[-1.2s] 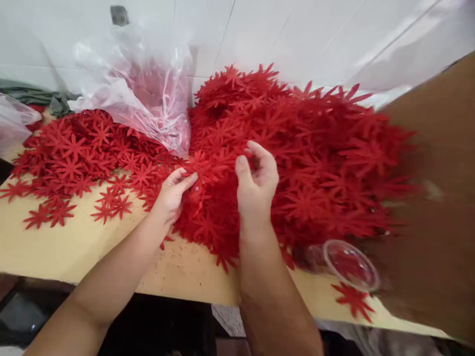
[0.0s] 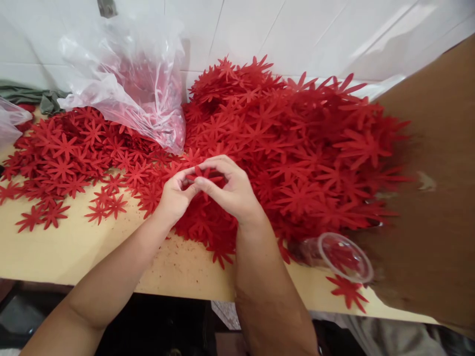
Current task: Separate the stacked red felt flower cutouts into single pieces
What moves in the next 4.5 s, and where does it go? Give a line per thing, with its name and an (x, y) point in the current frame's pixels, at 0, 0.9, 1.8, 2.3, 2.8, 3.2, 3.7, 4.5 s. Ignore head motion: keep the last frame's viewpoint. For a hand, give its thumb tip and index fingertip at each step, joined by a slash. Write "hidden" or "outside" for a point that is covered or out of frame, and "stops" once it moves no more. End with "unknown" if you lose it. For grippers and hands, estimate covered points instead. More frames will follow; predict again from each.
stack of red felt flower cutouts: (197, 172) (206, 176) (194, 167) (194, 166) (197, 169) (187, 164) (187, 164) (195, 169)
left hand: (209, 183)/(200, 170) (204, 181)/(201, 180) (203, 177)/(197, 180) (198, 178)/(193, 175) (199, 181)/(195, 176) (189, 174)/(184, 171) (189, 174)/(184, 173) (199, 176)/(194, 172)
right hand: (197, 178)/(199, 172) (234, 153)/(241, 150) (207, 161)/(209, 167) (205, 172)/(202, 171) (228, 157)/(228, 152) (196, 175)/(199, 163) (224, 156)/(232, 179) (214, 160)/(220, 180)

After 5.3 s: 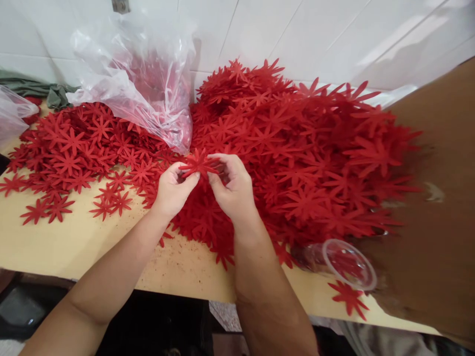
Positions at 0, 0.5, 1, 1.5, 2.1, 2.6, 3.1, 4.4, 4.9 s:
stack of red felt flower cutouts: (199, 164) (198, 166) (201, 167) (200, 165) (205, 169) (206, 175) (203, 171) (200, 168) (198, 167)
left hand: (202, 175)/(196, 171) (202, 176)/(197, 173) (206, 177)/(204, 172) (202, 174)/(201, 174) (214, 178)/(202, 170) (207, 177)/(203, 174) (200, 174)/(198, 171) stops
right hand: (208, 173)/(206, 166) (241, 160)/(242, 147) (220, 161)/(220, 174) (209, 167)/(209, 170) (216, 163)/(215, 179) (246, 154)/(236, 163) (235, 157)/(235, 164) (240, 161)/(237, 161) (213, 167)/(212, 159)

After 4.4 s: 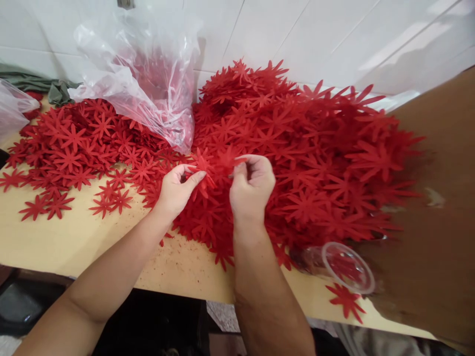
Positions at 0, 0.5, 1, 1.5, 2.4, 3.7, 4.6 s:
stack of red felt flower cutouts: (202, 167) (200, 167) (204, 169) (205, 172) (211, 172) (204, 170) (205, 177)
left hand: (206, 172)/(199, 173) (204, 171)/(201, 173) (211, 174)/(202, 175) (209, 181)/(209, 170) (216, 178)/(208, 178) (214, 173)/(200, 179) (210, 184)/(211, 172)
right hand: (243, 161)/(240, 162) (215, 166)/(215, 159) (210, 168)/(213, 167) (246, 161)/(256, 159) (228, 160)/(232, 182) (267, 152)/(267, 151) (247, 162)/(256, 154)

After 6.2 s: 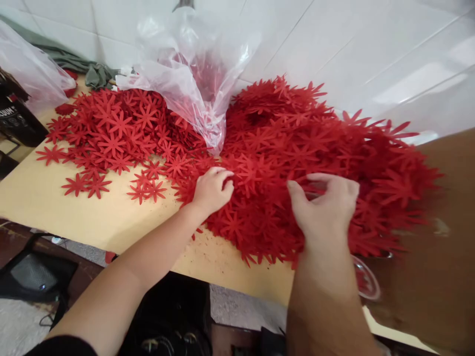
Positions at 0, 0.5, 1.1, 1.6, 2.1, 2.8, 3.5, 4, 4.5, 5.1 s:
stack of red felt flower cutouts: hidden hidden hidden (180, 177) (201, 146) (262, 166) hidden hidden hidden hidden
left hand: (228, 182)/(233, 176) (236, 194)/(235, 182) (238, 190)/(242, 181) (237, 193)/(243, 179) unknown
right hand: (293, 184)/(302, 179) (169, 174)/(174, 163) (179, 158)/(181, 148) (167, 192)/(175, 175) (192, 151)/(195, 146) (278, 145)/(260, 157) (247, 176)/(251, 153) (318, 185)/(308, 143) (263, 181)/(263, 147) (285, 184)/(262, 150)

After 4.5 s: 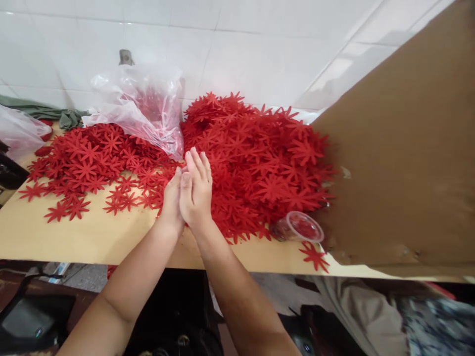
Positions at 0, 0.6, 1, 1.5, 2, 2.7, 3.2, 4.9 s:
stack of red felt flower cutouts: hidden hidden hidden (191, 185) (196, 192) (193, 195) (192, 198) (177, 185)
left hand: (186, 170)/(200, 166) (191, 169)/(206, 150) (209, 182)/(222, 171) (190, 177)/(203, 171) (184, 178)/(200, 177) (189, 179)/(201, 178) (189, 183)/(203, 179) (167, 180)/(191, 171)
right hand: (194, 171)/(191, 149) (199, 170)/(188, 151) (229, 155)/(204, 147) (203, 172)/(193, 157) (227, 196)/(222, 187) (291, 225)/(298, 231) unknown

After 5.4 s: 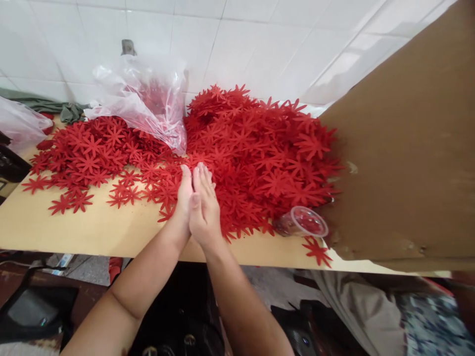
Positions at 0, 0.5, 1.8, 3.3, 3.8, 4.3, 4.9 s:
stack of red felt flower cutouts: hidden hidden hidden (188, 173) (185, 173) (186, 175) (206, 174)
left hand: (188, 171)/(209, 160) (201, 166)/(221, 155) (209, 171)/(220, 162) (185, 167)/(186, 166) (183, 166)/(183, 167) (185, 167)/(186, 166) (203, 168)/(206, 167)
right hand: (199, 189)/(195, 164) (225, 174)/(211, 151) (221, 170)/(208, 152) (294, 220)/(303, 212) (296, 223)/(307, 224) (288, 218)/(296, 216) (208, 165)/(206, 170)

